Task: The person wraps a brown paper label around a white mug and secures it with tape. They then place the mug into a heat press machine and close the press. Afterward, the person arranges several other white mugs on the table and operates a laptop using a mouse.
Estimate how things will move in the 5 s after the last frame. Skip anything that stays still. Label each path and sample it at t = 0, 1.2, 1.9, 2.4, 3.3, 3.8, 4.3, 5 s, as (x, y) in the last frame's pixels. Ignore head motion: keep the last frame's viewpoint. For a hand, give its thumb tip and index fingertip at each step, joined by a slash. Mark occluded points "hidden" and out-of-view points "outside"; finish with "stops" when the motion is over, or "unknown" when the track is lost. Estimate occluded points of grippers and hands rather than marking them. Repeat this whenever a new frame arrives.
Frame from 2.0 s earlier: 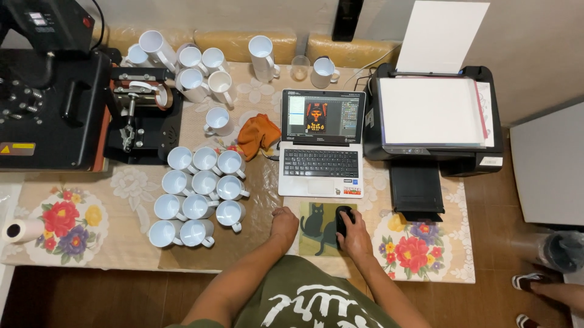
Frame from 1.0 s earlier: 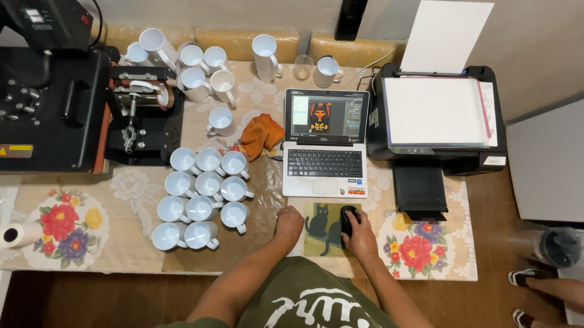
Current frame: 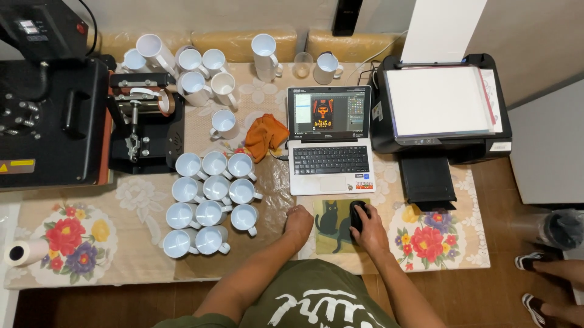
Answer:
left hand: (301, 215)/(298, 212) (302, 217)/(299, 214) (297, 220)/(297, 213) (295, 220)/(296, 212) (295, 223)/(298, 217) (308, 202)/(305, 180) stops

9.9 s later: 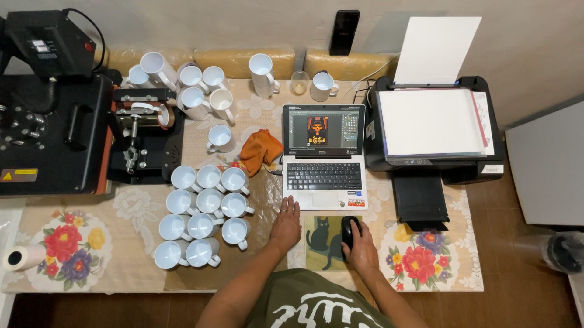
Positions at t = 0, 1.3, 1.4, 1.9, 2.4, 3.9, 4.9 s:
right hand: (343, 243)/(352, 220) (342, 241)/(353, 219) (342, 240)/(353, 219) (339, 239)/(355, 218) (339, 238)/(355, 222) (339, 240)/(357, 230) (339, 242)/(358, 230)

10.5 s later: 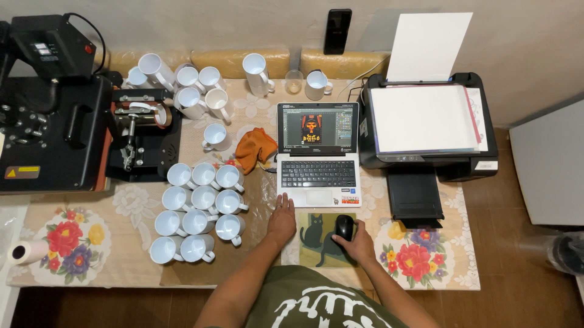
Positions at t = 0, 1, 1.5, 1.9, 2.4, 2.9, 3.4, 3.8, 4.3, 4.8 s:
black computer mouse: (344, 229) (343, 227) (336, 230) (336, 230) (335, 231) (330, 230) stops
left hand: (288, 220)/(290, 202) (288, 219)/(290, 202) (288, 220)/(291, 202) (287, 219)/(291, 202) (288, 219)/(291, 202) (283, 220)/(291, 198) (312, 228)/(299, 217) (301, 225)/(297, 224) (293, 219)/(291, 218) (292, 213)/(289, 213)
right hand: (330, 235)/(354, 221) (332, 234)/(351, 229) (327, 238)/(343, 231) (326, 238)/(346, 225) (325, 239)/(344, 222) (330, 255)/(354, 226) (351, 247)/(363, 235) (354, 241)/(355, 233) (349, 237)/(349, 228) (349, 234)/(350, 226)

